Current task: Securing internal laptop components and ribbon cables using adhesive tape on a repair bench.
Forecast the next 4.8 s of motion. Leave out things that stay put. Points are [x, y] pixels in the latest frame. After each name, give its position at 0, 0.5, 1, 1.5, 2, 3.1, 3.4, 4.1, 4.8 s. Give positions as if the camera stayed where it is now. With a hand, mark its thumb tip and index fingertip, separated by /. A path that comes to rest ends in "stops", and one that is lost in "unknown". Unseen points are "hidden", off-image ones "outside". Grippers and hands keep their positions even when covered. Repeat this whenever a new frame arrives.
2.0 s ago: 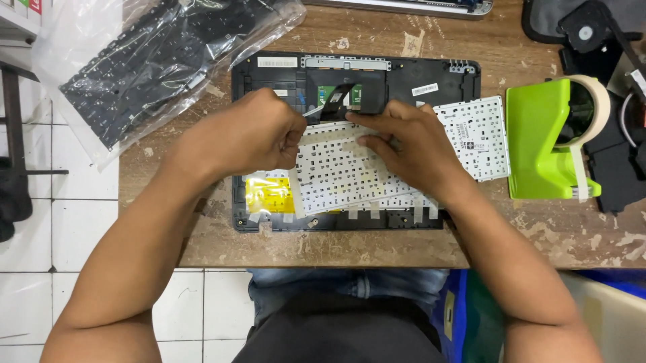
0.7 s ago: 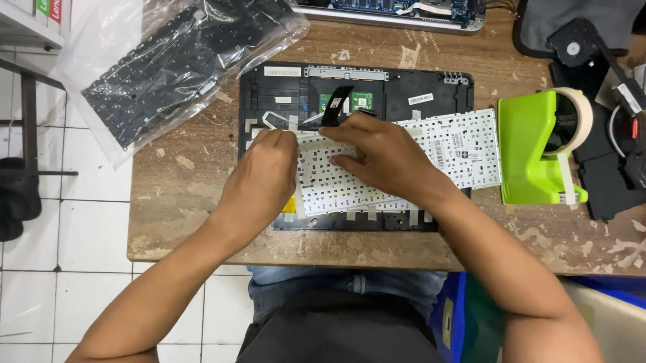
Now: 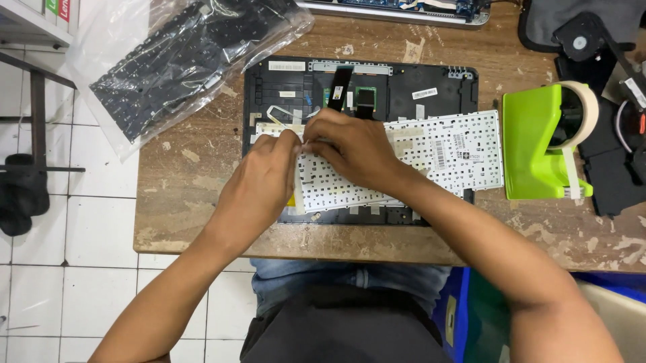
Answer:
long strip of masking tape: [348, 135] [353, 131] [354, 130] [382, 124] [408, 108] [451, 119] [464, 116] [468, 89] [491, 82]
left hand: [294, 151]/[294, 156] [307, 173]/[299, 157] [317, 178]/[305, 141] [346, 178]/[320, 139] [346, 174]/[320, 143] [377, 142]/[377, 137] [382, 141]/[376, 137] [382, 142]/[392, 125] [383, 146]/[389, 116]
right hand: [309, 145]/[304, 148] [327, 142]/[333, 152] [349, 131]/[345, 135] [375, 123]/[372, 125] [393, 117]/[406, 100] [490, 73]/[484, 77] [476, 61]/[485, 87] [485, 60]/[511, 49] [554, 38]/outside

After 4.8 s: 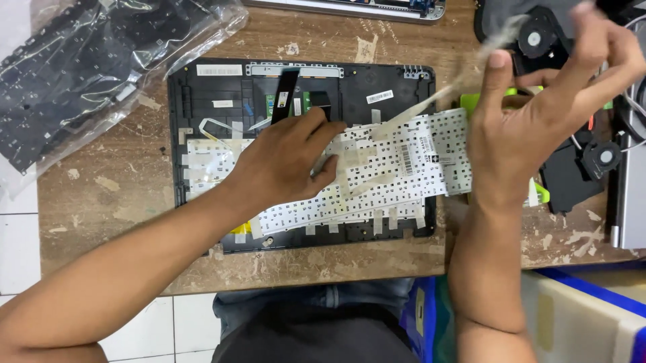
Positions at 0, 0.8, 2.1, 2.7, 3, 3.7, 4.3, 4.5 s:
long strip of masking tape: [444, 91] [392, 114] stops
left hand: [335, 159]/[340, 124] [318, 131]/[326, 132] [323, 134]/[319, 142] [335, 187]/[326, 149] [329, 182]/[324, 150] stops
right hand: [508, 48]/[579, 5] [356, 141]/[341, 144] [349, 147]/[348, 150] [348, 152]/[341, 147] [353, 168]/[345, 152] [347, 200]/[348, 203] [358, 191]/[354, 199] [358, 192]/[356, 197]

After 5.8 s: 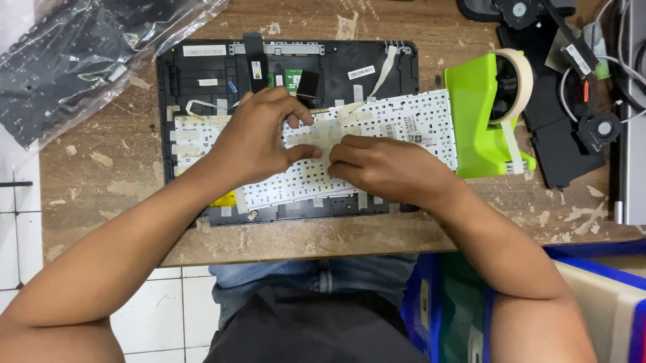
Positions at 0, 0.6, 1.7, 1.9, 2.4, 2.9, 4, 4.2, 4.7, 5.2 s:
left hand: [313, 154]/[309, 126] [312, 153]/[308, 125] [310, 153]/[306, 126] [309, 149]/[307, 125] [306, 146]/[307, 129] [307, 145]/[309, 132] [309, 144]/[310, 133] [309, 144]/[312, 134] [321, 157]/[309, 150] [317, 152]/[316, 146]
right hand: [341, 168]/[341, 169] [340, 170]/[336, 166] [337, 167]/[341, 174] [339, 165]/[341, 172] [337, 153]/[336, 160] [338, 153]/[334, 157] [322, 152]/[329, 150] [318, 142]/[322, 140] [321, 141]/[318, 139] [344, 130]/[334, 119]

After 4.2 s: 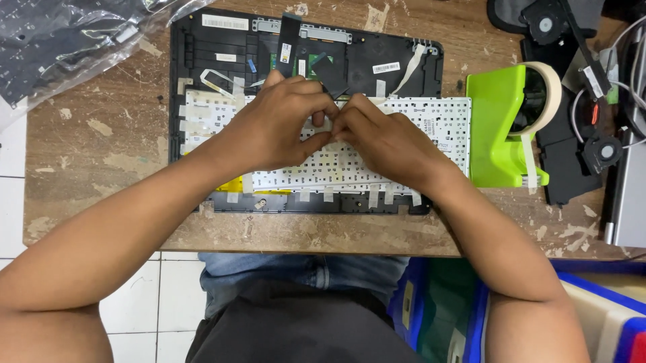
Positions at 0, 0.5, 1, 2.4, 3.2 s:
short piece of masking tape: [335, 131] [340, 134] [356, 126] [343, 122] [342, 123]
left hand: [327, 136]/[331, 126] [337, 150]/[327, 142] [334, 145]/[333, 139] [332, 138]/[335, 129] [338, 148]/[338, 130]
right hand: [338, 135]/[342, 133] [342, 134]/[339, 132] [365, 126]/[358, 113] [349, 122]/[352, 126] [348, 127]/[355, 128]

